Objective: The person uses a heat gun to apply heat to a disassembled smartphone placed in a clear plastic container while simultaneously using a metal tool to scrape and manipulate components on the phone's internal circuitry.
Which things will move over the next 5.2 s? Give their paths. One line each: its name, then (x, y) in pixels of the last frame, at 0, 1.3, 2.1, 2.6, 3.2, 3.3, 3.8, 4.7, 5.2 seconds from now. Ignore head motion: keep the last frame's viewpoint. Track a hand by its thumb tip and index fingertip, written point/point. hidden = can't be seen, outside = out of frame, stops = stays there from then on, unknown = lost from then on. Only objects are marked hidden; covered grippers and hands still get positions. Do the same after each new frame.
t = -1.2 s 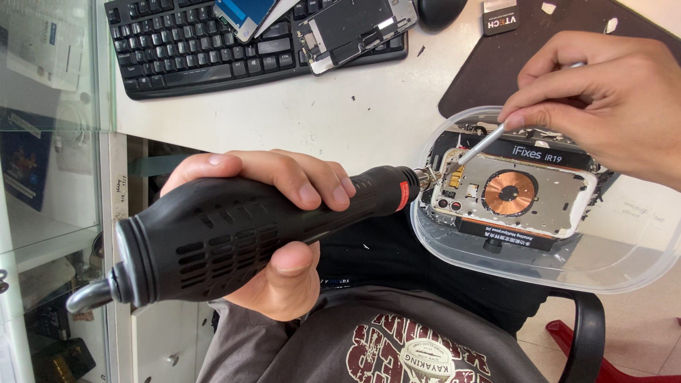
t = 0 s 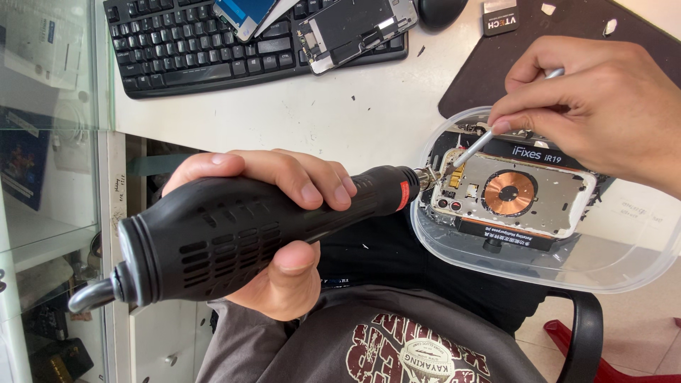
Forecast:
black heat gun: (255, 229) (261, 227) (259, 227) (262, 227) (261, 230) (262, 229) (261, 228) (276, 234) (295, 241)
silver metal scraping tool: (498, 129) (527, 174) (507, 197) (516, 213) (515, 214) (516, 214) (514, 212) (506, 207) (511, 209)
left hand: (301, 241)/(220, 160) (302, 245)/(227, 155) (302, 241)/(230, 156) (301, 239)/(232, 162) (301, 244)/(229, 164) (301, 243)/(229, 163) (302, 242)/(231, 163) (341, 251)/(262, 160) (363, 258)/(277, 170)
right hand: (504, 126)/(495, 114) (545, 173)/(534, 164) (537, 202)/(536, 193) (529, 221)/(540, 209) (525, 221)/(536, 207) (525, 222)/(536, 207) (522, 223)/(532, 208) (529, 222)/(521, 202) (530, 226)/(518, 203)

